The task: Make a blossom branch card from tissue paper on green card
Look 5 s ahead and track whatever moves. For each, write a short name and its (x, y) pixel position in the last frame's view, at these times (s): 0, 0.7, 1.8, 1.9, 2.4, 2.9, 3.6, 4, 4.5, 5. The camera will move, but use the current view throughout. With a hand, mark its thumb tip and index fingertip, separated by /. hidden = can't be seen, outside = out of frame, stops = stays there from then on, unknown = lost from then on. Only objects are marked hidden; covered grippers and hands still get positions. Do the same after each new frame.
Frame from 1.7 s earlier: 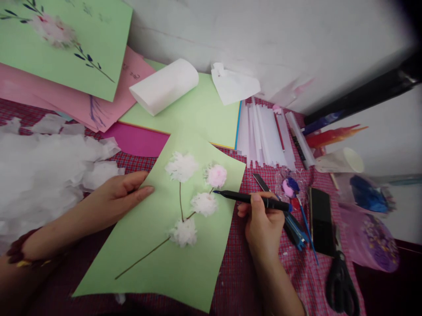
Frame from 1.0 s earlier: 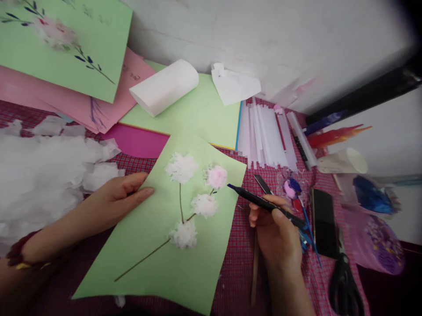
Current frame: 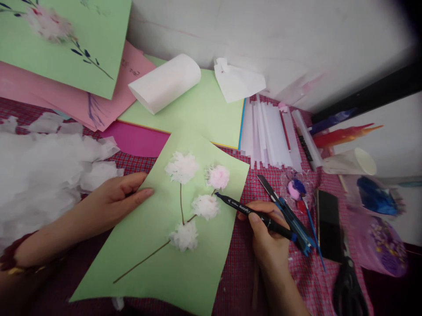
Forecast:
black marker pen with blue end: (256, 215) (263, 215) (251, 211) (251, 211) (251, 212) (253, 214) (258, 213) (261, 214) (269, 214) (267, 217)
green card with tissue blossoms and brown stem: (178, 221) (179, 221) (178, 221) (179, 221) (179, 221) (179, 221) (182, 216) (182, 217) (201, 226) (192, 218)
left hand: (155, 192)/(154, 198) (156, 192)/(162, 193) (154, 193)/(154, 200) (154, 193)/(154, 200) (154, 192)/(153, 200) (154, 190)/(149, 199) (152, 188)/(141, 201) (155, 188)/(140, 202) (214, 214)/(220, 206) (207, 206)/(214, 205)
right hand: (250, 212)/(250, 210) (258, 211)/(257, 211) (246, 208)/(246, 206) (246, 208)/(246, 206) (246, 207)/(245, 207) (246, 209)/(245, 210) (256, 209)/(254, 207) (261, 211)/(257, 208) (265, 210)/(260, 206) (260, 211)/(255, 210)

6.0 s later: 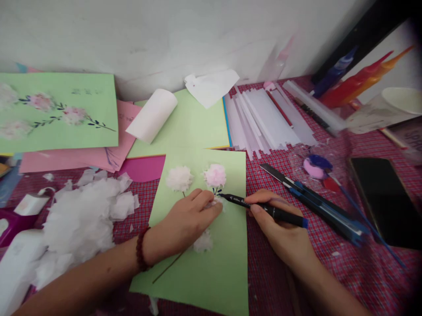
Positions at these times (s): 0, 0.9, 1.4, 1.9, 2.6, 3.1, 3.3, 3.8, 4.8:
black marker pen with blue end: (262, 208) (263, 208) hidden hidden (260, 202) (263, 201) (264, 200) (282, 194) (259, 246)
left hand: (209, 211)/(217, 208) (209, 211)/(217, 208) (210, 211)/(218, 208) (209, 211)/(218, 210) (210, 212)/(218, 208) (210, 211)/(219, 207) (212, 212)/(221, 206) (146, 220)/(149, 199) (164, 232)/(171, 225)

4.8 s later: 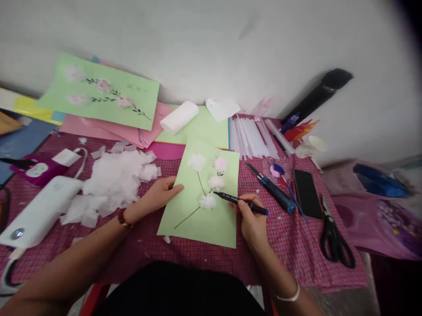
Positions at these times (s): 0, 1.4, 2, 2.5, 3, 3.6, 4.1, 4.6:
black marker pen with blue end: (241, 202) (240, 205) (276, 190) (311, 177) (242, 198) (240, 200) (245, 197) (237, 198)
left hand: (184, 188)/(184, 190) (182, 187)/(178, 195) (182, 191)/(184, 191) (182, 189)/(182, 193) (182, 188)/(178, 196) (181, 188)/(178, 196) (182, 188)/(176, 196) (181, 189)/(174, 197)

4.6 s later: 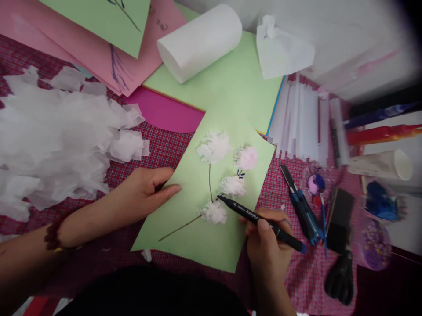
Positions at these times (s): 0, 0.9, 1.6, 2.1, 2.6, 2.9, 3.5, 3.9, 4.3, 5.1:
black marker pen with blue end: (261, 223) (261, 223) (261, 220) outside (395, 232) (267, 219) (262, 218) (275, 217) (314, 229) (265, 214)
green card with tissue blossoms and brown stem: (209, 192) (209, 192) (207, 192) (209, 193) (210, 193) (209, 192) (209, 192) (209, 192) (214, 200) (212, 206)
right hand: (259, 219)/(259, 218) (257, 218)/(259, 219) (262, 218)/(262, 218) outside (396, 232)/(395, 240) (271, 217)/(270, 216) (259, 215)/(260, 214) (279, 216)/(277, 215) (327, 229)/(313, 223) (264, 210)/(264, 211)

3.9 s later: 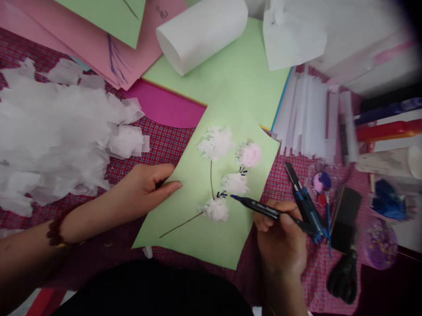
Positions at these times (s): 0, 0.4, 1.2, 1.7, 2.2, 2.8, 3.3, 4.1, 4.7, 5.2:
black marker pen with blue end: (278, 216) (319, 228) (267, 212) (264, 209) (263, 208) (263, 208) (266, 208) (284, 213) (287, 210) (358, 215)
green card with tissue blossoms and brown stem: (210, 190) (217, 202) (214, 209) (215, 206) (215, 204) (215, 205) (215, 203) (215, 203) (212, 203) (208, 202)
left hand: (178, 185)/(162, 192) (182, 185)/(173, 190) (181, 185)/(169, 192) (182, 185)/(169, 191) (182, 184)/(172, 190) (181, 185)/(171, 191) (181, 184)/(171, 190) (181, 184)/(174, 189) (170, 173)/(176, 157) (179, 185)/(179, 184)
right hand: (282, 215)/(280, 214) (333, 229)/(318, 222) (267, 208)/(266, 209) (262, 204)/(259, 206) (262, 204)/(259, 207) (260, 203)/(259, 206) (262, 204)/(260, 207) (287, 210)/(285, 210) (296, 217)/(297, 207) (369, 221)/(356, 209)

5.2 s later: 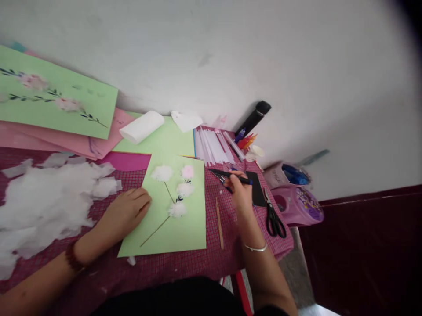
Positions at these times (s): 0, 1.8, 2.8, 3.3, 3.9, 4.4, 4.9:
black marker pen with blue end: (231, 176) (226, 173) (189, 184) stops
left hand: (149, 203)/(149, 207) (145, 213)/(145, 215) stops
right hand: (232, 175)/(231, 174) (228, 171)/(228, 172) (188, 183)/(188, 183) stops

